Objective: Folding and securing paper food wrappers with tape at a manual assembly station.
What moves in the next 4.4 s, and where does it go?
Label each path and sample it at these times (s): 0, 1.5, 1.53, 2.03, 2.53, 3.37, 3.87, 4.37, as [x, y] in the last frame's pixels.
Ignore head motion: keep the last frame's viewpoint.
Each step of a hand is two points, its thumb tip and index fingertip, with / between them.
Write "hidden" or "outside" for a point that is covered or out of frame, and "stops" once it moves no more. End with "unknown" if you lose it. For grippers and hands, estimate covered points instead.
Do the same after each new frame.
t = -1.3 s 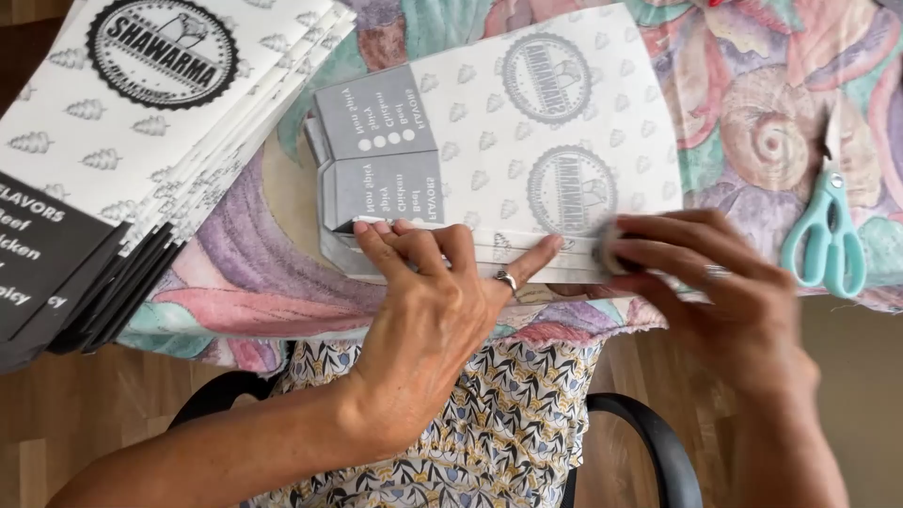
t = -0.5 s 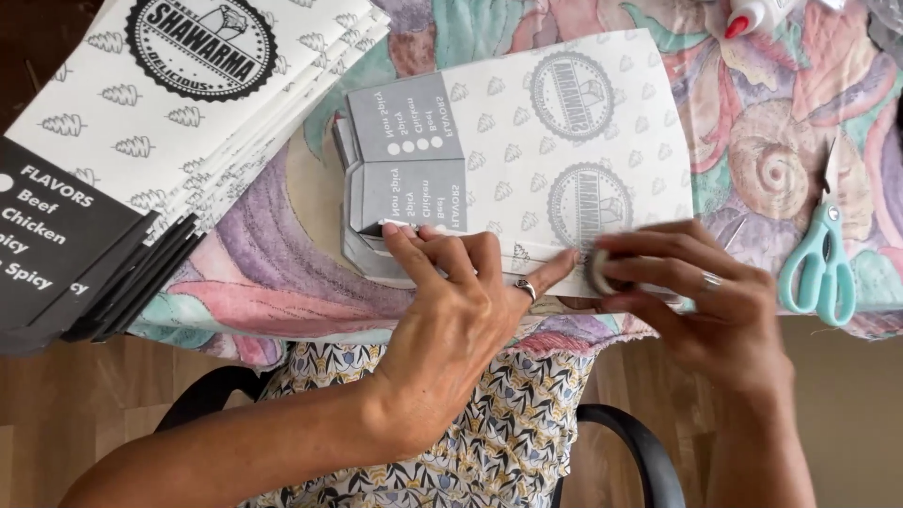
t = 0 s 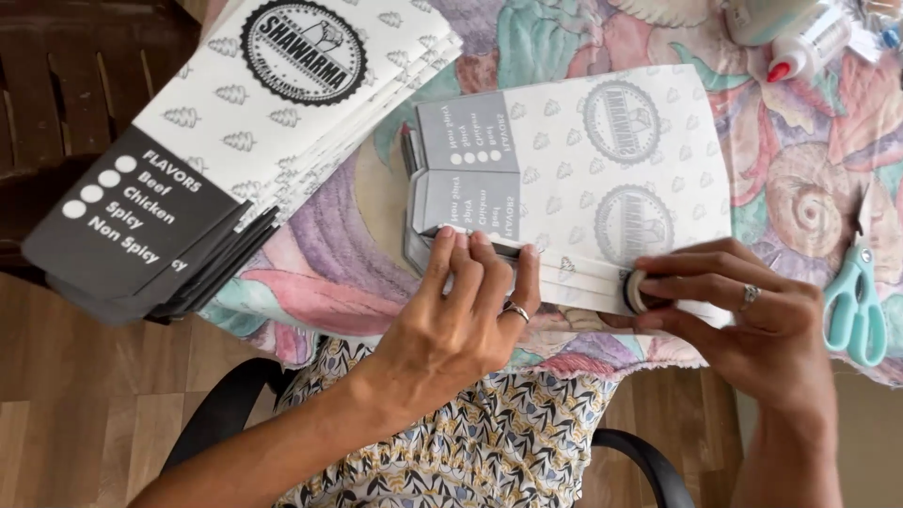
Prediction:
small round dark jar with cream lid: [641, 291] hidden hidden hidden [365, 208] stops
white and black shawarma paper wrapper: [571, 190] [573, 197] [573, 197] [590, 197] [591, 198] [765, 109] [593, 201] [599, 198]
left hand: [489, 262]/[525, 245] [537, 244]/[571, 228] [528, 248]/[552, 224] [372, 256]/[410, 188] [523, 298]/[534, 281] [518, 287]/[527, 276] [571, 317]/[538, 257] [573, 320]/[542, 246]
right hand: [638, 323]/[648, 291] [584, 281]/[582, 271] [585, 282]/[584, 272] [598, 279]/[595, 271] [593, 292]/[585, 272] [751, 229]/[741, 205] [631, 171]/[628, 168] [610, 87]/[618, 81]

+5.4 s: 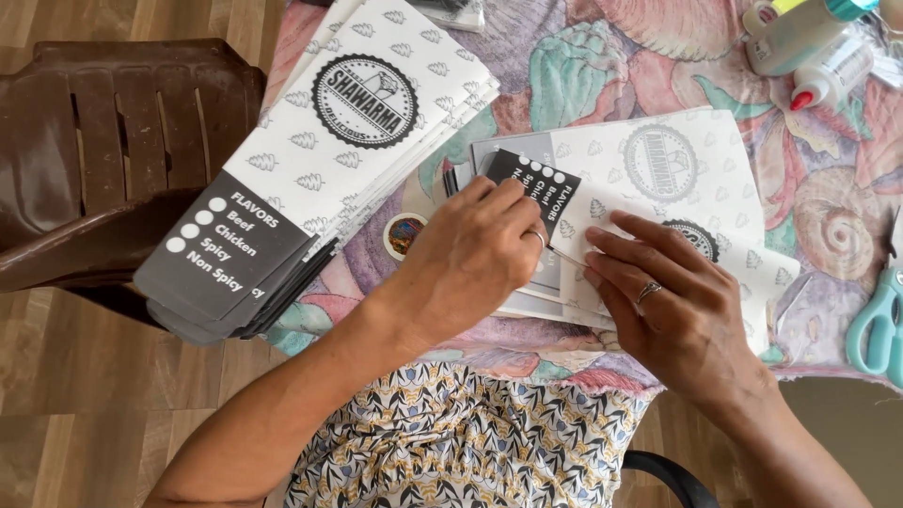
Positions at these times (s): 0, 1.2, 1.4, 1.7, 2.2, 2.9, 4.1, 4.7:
small round dark jar with cream lid: [404, 234] [404, 234] [404, 234] [404, 234] [404, 234] [404, 234] [487, 158] [638, 196]
white and black shawarma paper wrapper: [638, 233] [642, 233] [645, 233] [638, 231] [629, 220] [616, 216] [615, 238] [613, 231]
left hand: [514, 225]/[507, 252] [528, 210]/[525, 234] [530, 205]/[532, 237] [539, 214]/[534, 231] [549, 228]/[549, 239] [597, 303]/[552, 258] [562, 321]/[615, 289] [535, 323]/[627, 276]
right hand: [591, 272]/[588, 261] [705, 344]/[702, 315] [713, 337]/[709, 314] [716, 331]/[714, 311] [712, 326]/[703, 304] [700, 323]/[676, 302] [492, 185]/[479, 164] [641, 218]/[633, 205]

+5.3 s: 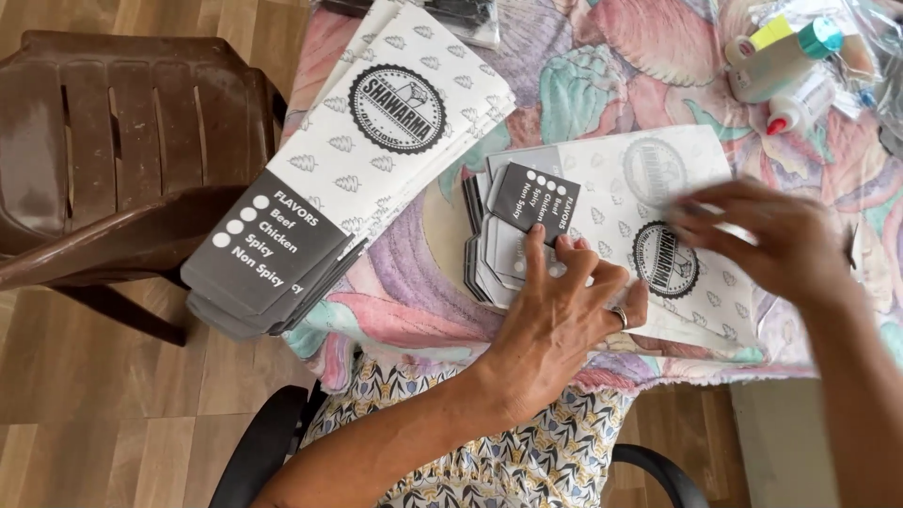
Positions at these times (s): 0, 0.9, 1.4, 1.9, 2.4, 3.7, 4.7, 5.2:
small round dark jar with cream lid: [680, 220] [768, 287] [768, 279] [773, 273] [777, 267] stops
white and black shawarma paper wrapper: [624, 240] [630, 249] [376, 132] [353, 154] stops
white and black shawarma paper wrapper: [614, 172] [614, 172] [614, 172] [614, 172] [634, 216] [643, 220] [644, 214] [641, 211]
left hand: [549, 326]/[640, 286] [602, 260]/[588, 299] [278, 111]/[328, 125] [385, 244]/[292, 123] [551, 288]/[553, 257] [558, 261]/[552, 262] [539, 258]/[516, 255] [535, 244]/[528, 239]
right hand: [683, 244]/[672, 219] [774, 293]/[777, 280] [769, 290]/[773, 270] [727, 295]/[739, 275] [648, 312]/[648, 299] [595, 285]/[596, 282] [592, 276]/[595, 282] [587, 277]/[593, 280]

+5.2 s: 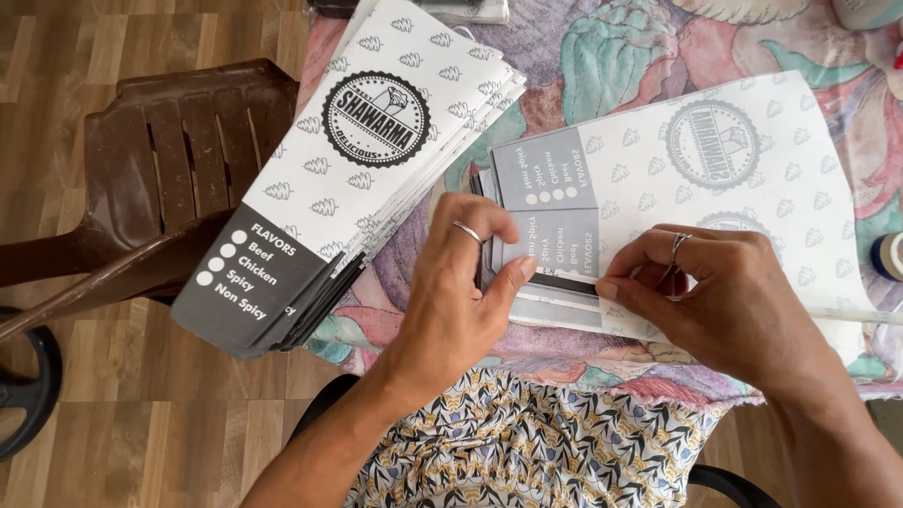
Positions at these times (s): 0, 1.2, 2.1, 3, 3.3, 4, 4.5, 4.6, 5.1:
small round dark jar with cream lid: [890, 255] [890, 255] [890, 255] [890, 255] [890, 255] [847, 346] [865, 346] [735, 329] [727, 313]
white and black shawarma paper wrapper: [663, 205] [653, 203] [633, 196] [638, 196] [649, 199] [644, 203] [651, 195] [649, 199] [660, 195]
left hand: [528, 254]/[515, 251] [622, 381]/[630, 295] [621, 397]/[725, 311] [615, 394]/[723, 308] [613, 397]/[716, 308] [600, 369]/[712, 298] [592, 350]/[710, 300] [596, 364]/[706, 299] [579, 309]/[655, 294]
right hand: [604, 285]/[612, 288] [666, 296]/[671, 298] [730, 307]/[741, 306] [791, 325]/[833, 322] [892, 312]/outside [834, 369]/[859, 351] [837, 381]/[860, 352] [748, 367]/[763, 337] [724, 360]/[732, 327]

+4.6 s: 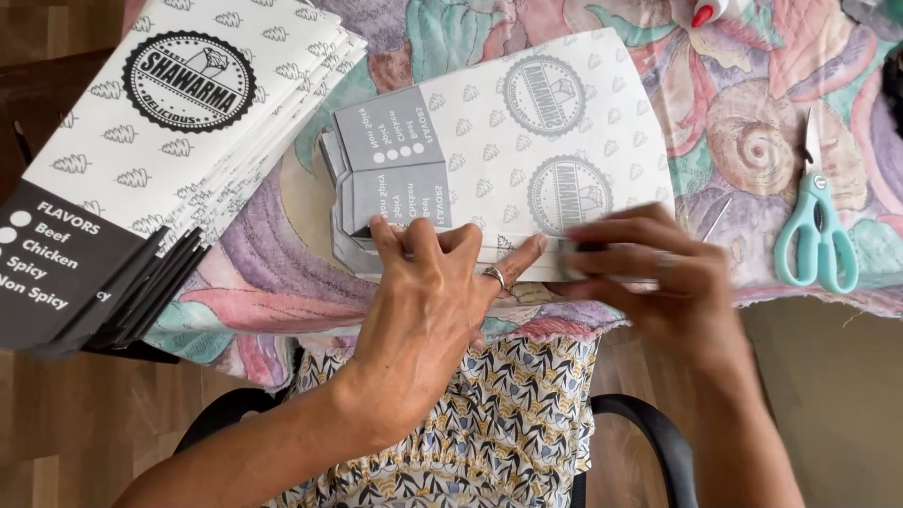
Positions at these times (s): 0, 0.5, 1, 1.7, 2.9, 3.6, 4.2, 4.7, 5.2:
small round dark jar with cream lid: [573, 260] [556, 245] [500, 264] hidden hidden [291, 231] stops
white and black shawarma paper wrapper: [508, 158] [499, 155] [475, 171] [502, 178] [505, 178] [496, 170] [501, 148] [518, 151] [518, 172]
left hand: [464, 312]/[541, 233] [436, 260]/[493, 233] [440, 251]/[433, 229] [505, 277]/[489, 269] [340, 276]/[338, 237] [479, 303]/[462, 275] [504, 296]/[447, 281] [522, 294]/[455, 270] [516, 288]/[454, 254]
right hand: [581, 290]/[586, 260] [559, 286]/[559, 253] [498, 297]/[508, 221] [526, 277]/[520, 267] [520, 260]/[513, 254] [539, 263]/[510, 253] [499, 230]/[494, 230] [505, 54]/[507, 50] [508, 210]/[504, 205]

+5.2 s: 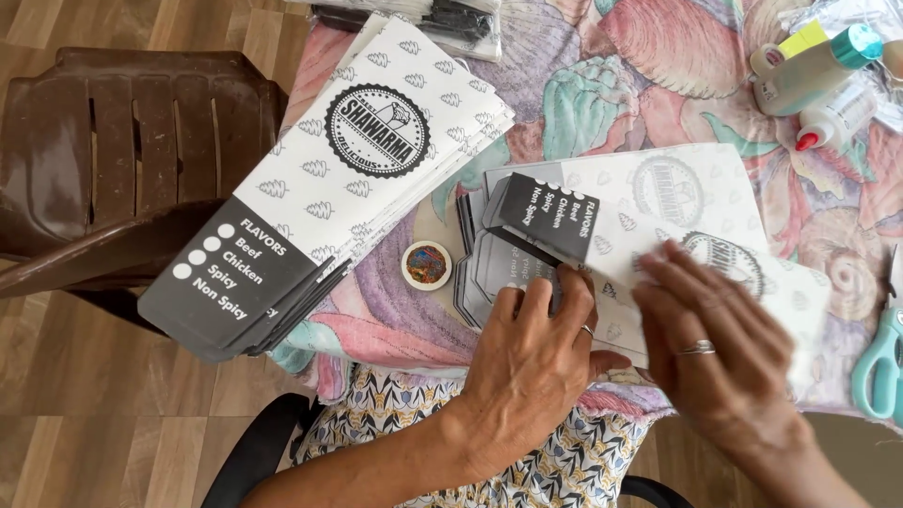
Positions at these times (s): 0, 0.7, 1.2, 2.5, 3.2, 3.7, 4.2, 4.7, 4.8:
small round dark jar with cream lid: [426, 265] [426, 265] [426, 265] [426, 265] [426, 265] [496, 222] [508, 187] [712, 253] [616, 217]
white and black shawarma paper wrapper: [656, 257] [661, 260] [659, 264] [653, 274] [631, 250] [648, 273] [633, 274] [622, 265] [621, 267]
left hand: [632, 362]/[568, 316] [540, 264]/[530, 282] [534, 251]/[529, 285] [574, 268]/[559, 287] [569, 327]/[619, 312] [567, 324]/[560, 305] [581, 360]/[627, 336] [545, 343]/[613, 333] [559, 346]/[614, 326]
right hand: [639, 289]/[642, 286] [622, 304]/[613, 300] [730, 354]/[711, 346] [750, 384]/[731, 367] [686, 335]/[675, 299] [495, 273]/[474, 228] [525, 203]/[487, 190] [713, 275]/[692, 254] [631, 238]/[602, 220]

